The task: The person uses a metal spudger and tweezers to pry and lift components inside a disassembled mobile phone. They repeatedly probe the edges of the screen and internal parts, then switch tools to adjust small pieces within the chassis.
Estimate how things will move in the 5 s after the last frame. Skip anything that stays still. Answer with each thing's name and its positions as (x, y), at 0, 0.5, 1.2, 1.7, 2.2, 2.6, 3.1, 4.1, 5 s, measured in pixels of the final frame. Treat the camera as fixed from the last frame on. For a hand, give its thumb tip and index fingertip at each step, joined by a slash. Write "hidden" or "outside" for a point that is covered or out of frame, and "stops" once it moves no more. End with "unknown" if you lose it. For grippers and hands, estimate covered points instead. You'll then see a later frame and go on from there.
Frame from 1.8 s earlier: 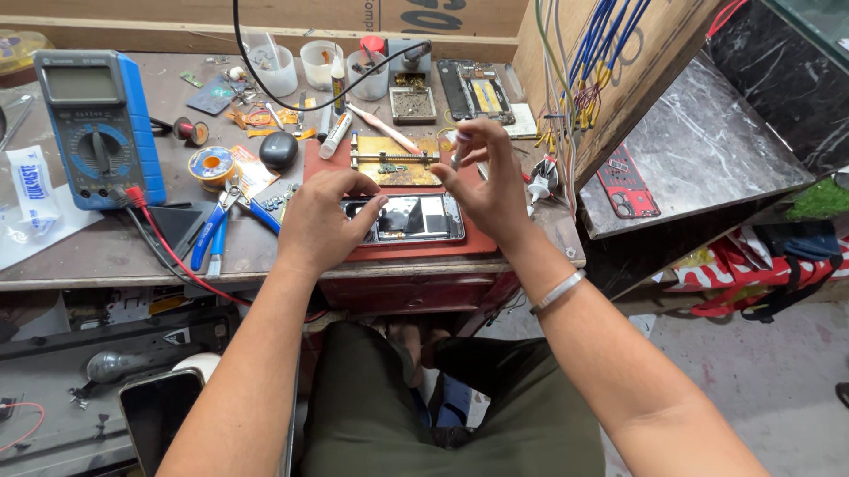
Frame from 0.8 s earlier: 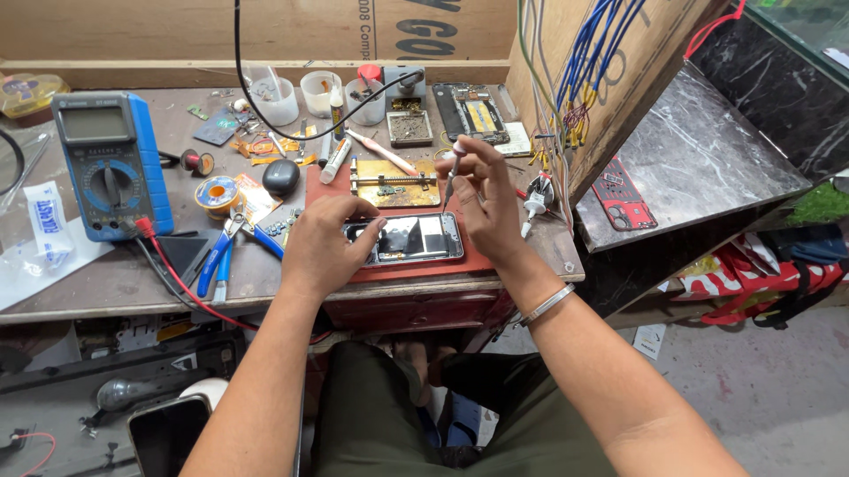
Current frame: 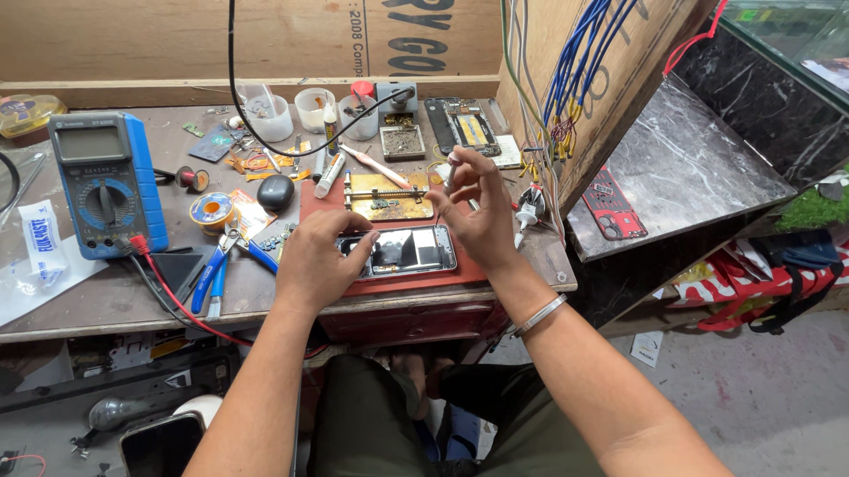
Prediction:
right hand: (431, 196)/(455, 152) (443, 193)/(451, 153) (444, 197)/(450, 149) (430, 199)/(455, 146) (458, 189)/(477, 141) (451, 198)/(461, 147) (438, 197)/(454, 155) (446, 195)/(462, 162) (445, 197)/(464, 154)

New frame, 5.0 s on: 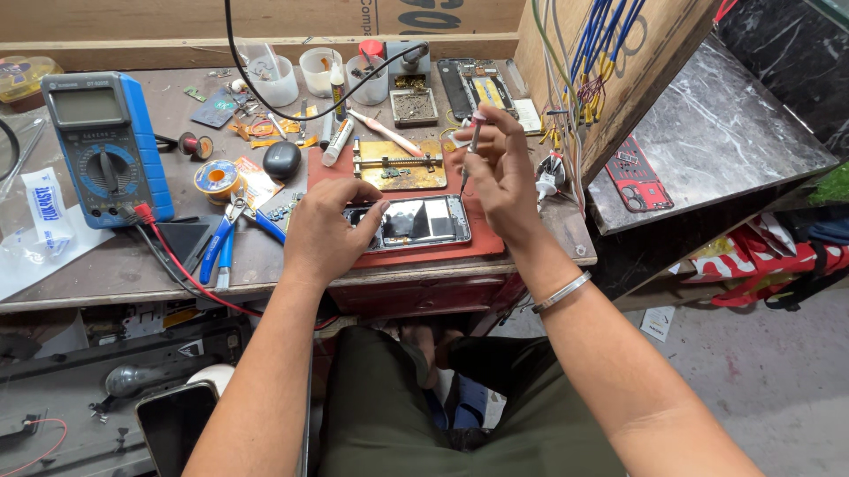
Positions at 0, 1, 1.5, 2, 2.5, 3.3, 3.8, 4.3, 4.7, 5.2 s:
silver precision screwdriver: (471, 150) (464, 159) (463, 165) (466, 157) (468, 164) (465, 158) (465, 164) (461, 162) (470, 160) (474, 164)
right hand: (462, 158)/(484, 108) (468, 164)/(478, 117) (463, 168)/(469, 129) (456, 163)/(475, 124) (469, 160)/(478, 123) (453, 167)/(473, 127) (461, 168)/(476, 129) (458, 174)/(475, 124) (472, 171)/(490, 118) (473, 177)/(488, 124)

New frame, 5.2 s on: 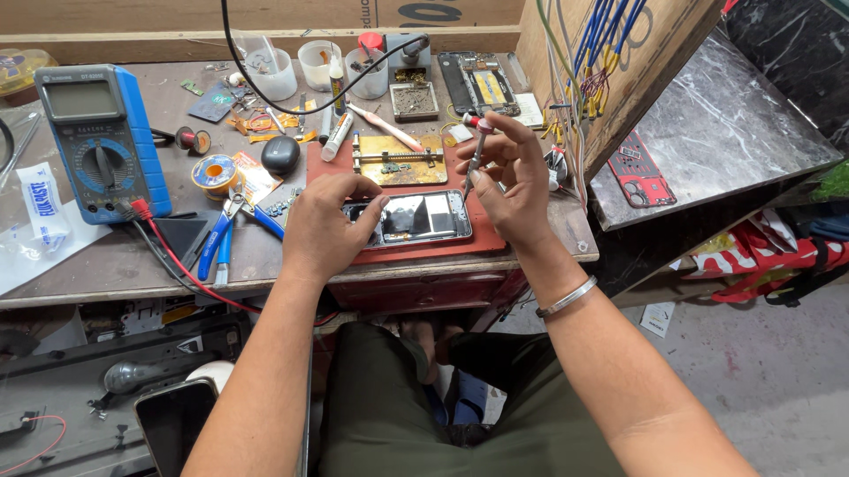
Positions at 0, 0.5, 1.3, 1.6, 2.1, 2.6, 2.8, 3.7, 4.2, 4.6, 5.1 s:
right hand: (474, 172)/(490, 117) (466, 172)/(482, 119) (458, 179)/(473, 137) (455, 178)/(477, 135) (467, 172)/(477, 131) (460, 171)/(481, 125) (468, 168)/(479, 127) (460, 173)/(480, 129) (470, 166)/(482, 124) (463, 167)/(483, 122) (458, 170)/(480, 127)

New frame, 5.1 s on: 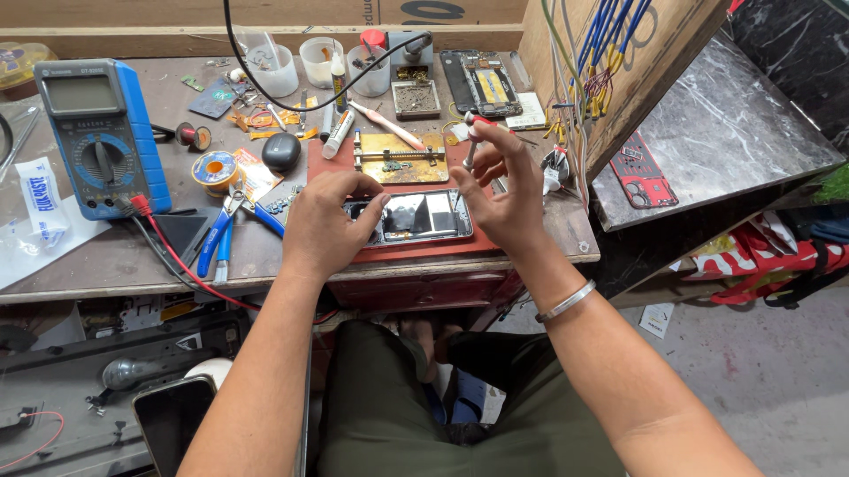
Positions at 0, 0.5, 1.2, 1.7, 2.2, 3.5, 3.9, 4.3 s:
silver precision screwdriver: (468, 162) (467, 167) (471, 161) (480, 164) (478, 167) (487, 168) stops
right hand: (455, 170)/(477, 127) (465, 173)/(476, 128) (463, 171)/(487, 114) (480, 172)/(496, 118) (461, 180)/(487, 134) (476, 169)/(494, 129) (483, 165)/(498, 129) (492, 163)/(500, 129)

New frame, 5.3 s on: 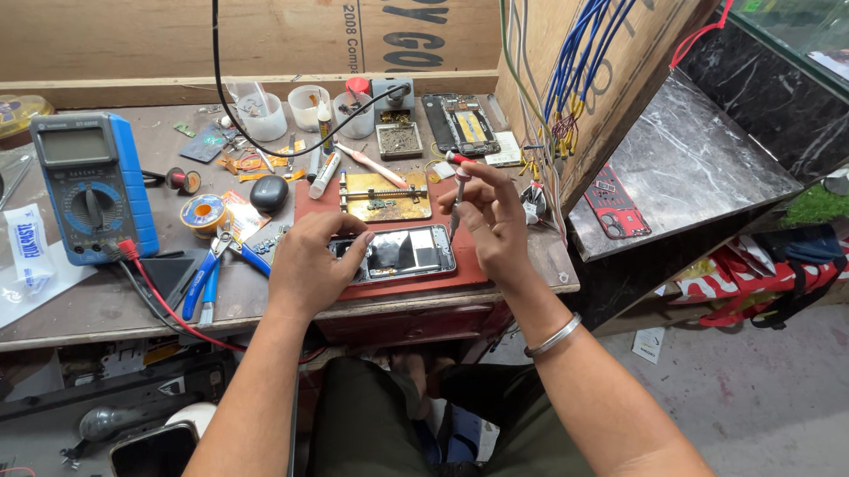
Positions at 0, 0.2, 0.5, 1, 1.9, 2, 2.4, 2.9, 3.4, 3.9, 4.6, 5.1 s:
silver precision screwdriver: (456, 209) (455, 200) (456, 199) (469, 203) (448, 226) (448, 226) (443, 236) (452, 233) (453, 228) (457, 223) (453, 226) (452, 237)
right hand: (454, 206)/(463, 168) (444, 208)/(461, 168) (447, 210)/(461, 168) (471, 204)/(492, 160) (449, 228)/(455, 185) (450, 226)/(454, 185) (424, 254)/(441, 209) (444, 232)/(458, 193) (450, 242)/(458, 198) (444, 236)/(466, 192) (440, 237)/(457, 194) (455, 235)/(468, 198)

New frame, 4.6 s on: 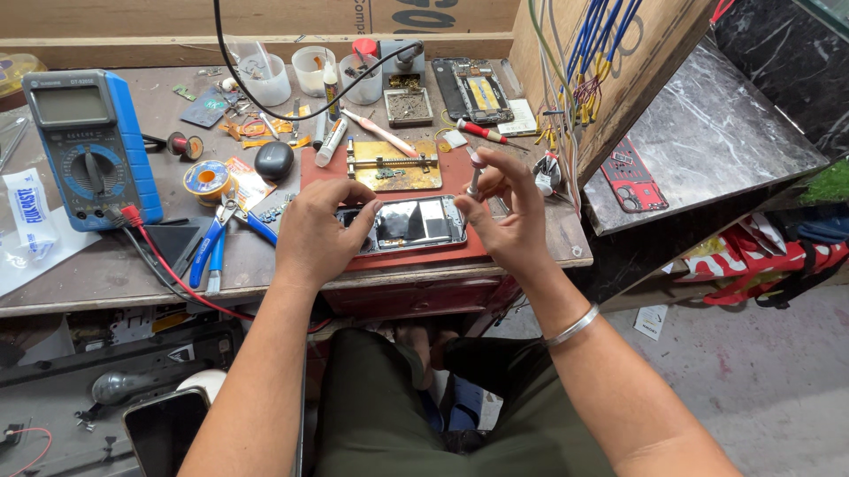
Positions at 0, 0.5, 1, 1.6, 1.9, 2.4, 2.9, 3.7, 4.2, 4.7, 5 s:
silver precision screwdriver: (472, 188) (472, 200) (469, 200) (471, 199) (468, 198) (471, 198) (469, 195) (470, 195) (514, 168) (515, 194) (487, 201)
left hand: (377, 204)/(367, 200) (377, 205)/(367, 202) (378, 204)/(368, 201) (380, 207)/(370, 204) (381, 206)/(371, 202) (380, 206)/(370, 202) (380, 207)/(370, 204) (379, 206)/(370, 202) (371, 205)/(363, 201) (347, 230)/(339, 228) (338, 236)/(330, 235)
right hand: (458, 199)/(479, 153) (474, 198)/(490, 157) (472, 200)/(484, 159) (456, 215)/(480, 168) (456, 219)/(479, 171) (469, 205)/(482, 161) (459, 214)/(483, 164) (452, 211)/(476, 159) (511, 176)/(566, 137) (502, 191)/(512, 169) (474, 196)/(478, 185)

